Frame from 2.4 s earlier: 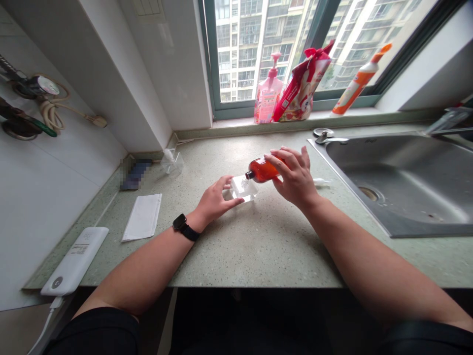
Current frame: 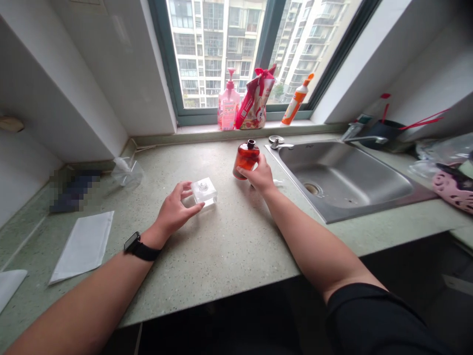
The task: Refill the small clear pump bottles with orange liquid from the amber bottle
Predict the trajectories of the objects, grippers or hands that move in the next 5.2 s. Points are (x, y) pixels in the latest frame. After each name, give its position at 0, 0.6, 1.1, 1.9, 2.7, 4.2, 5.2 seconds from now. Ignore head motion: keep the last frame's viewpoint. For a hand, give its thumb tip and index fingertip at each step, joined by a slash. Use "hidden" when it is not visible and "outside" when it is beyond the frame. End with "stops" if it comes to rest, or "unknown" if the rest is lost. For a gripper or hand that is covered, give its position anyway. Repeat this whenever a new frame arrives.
small clear square bottle: (204, 193) (205, 195) (190, 197) stops
white paper tissue: (84, 245) (84, 245) (84, 245) (94, 240) (182, 227) (197, 208) (195, 207)
left hand: (203, 204)/(193, 186) (204, 205)/(196, 185) (159, 180)/(153, 169) (118, 216)/(114, 215) (196, 212)/(187, 189) (185, 197)/(184, 200) (193, 203)/(189, 190)
right hand: (237, 169)/(249, 158) (235, 171)/(248, 162) (242, 166)/(260, 149) (242, 175)/(245, 155) (202, 211)/(209, 213) (214, 196)/(212, 195) (210, 201)/(207, 191)

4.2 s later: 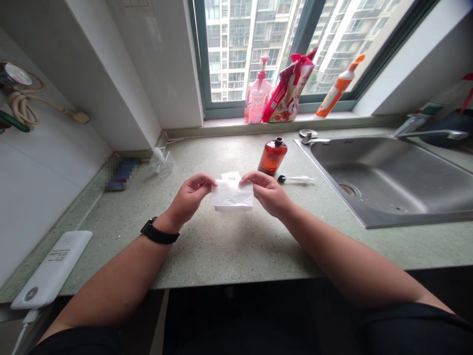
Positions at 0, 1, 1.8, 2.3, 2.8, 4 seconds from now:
small clear square bottle: (231, 177) (231, 177) (231, 177) (231, 177) (232, 186) (232, 188)
white paper tissue: (232, 194) (230, 193) (224, 194) (246, 177) (246, 173) (236, 180)
left hand: (215, 185)/(214, 188) (223, 191)/(219, 179) (220, 183)/(209, 191) (226, 192)/(215, 175) (234, 198)/(225, 178) (238, 203)/(226, 178)
right hand: (243, 186)/(241, 186) (238, 192)/(236, 182) (241, 188)/(238, 182) (250, 176)/(248, 173) (252, 178)/(241, 173) (244, 188)/(234, 181)

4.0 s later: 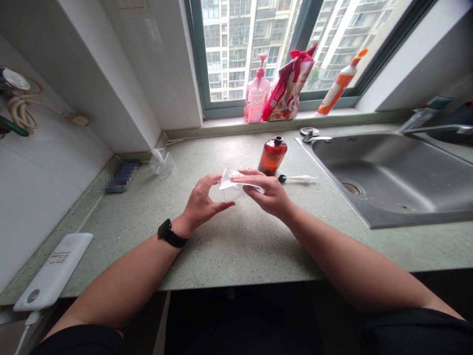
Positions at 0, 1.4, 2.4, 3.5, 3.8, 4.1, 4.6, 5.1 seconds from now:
small clear square bottle: (228, 189) (223, 188) (215, 178) (220, 182) (223, 184) stops
white paper tissue: (234, 180) (232, 183) (238, 212) (239, 218) stops
white pump head with tube: (304, 178) (304, 178) (304, 178) (304, 178) (304, 178) (307, 178) (291, 174) (258, 171)
left hand: (237, 204)/(224, 179) (232, 199)/(221, 176) (219, 186)/(205, 172) (224, 191)/(211, 175) (226, 193)/(214, 178) (227, 195)/(215, 180) stops
right hand: (243, 188)/(232, 182) (239, 195)/(229, 194) (242, 207)/(245, 207) (238, 211)/(237, 207) (294, 174)/(295, 170) (307, 186)/(305, 177) (295, 181)/(290, 175) (258, 178)/(257, 170)

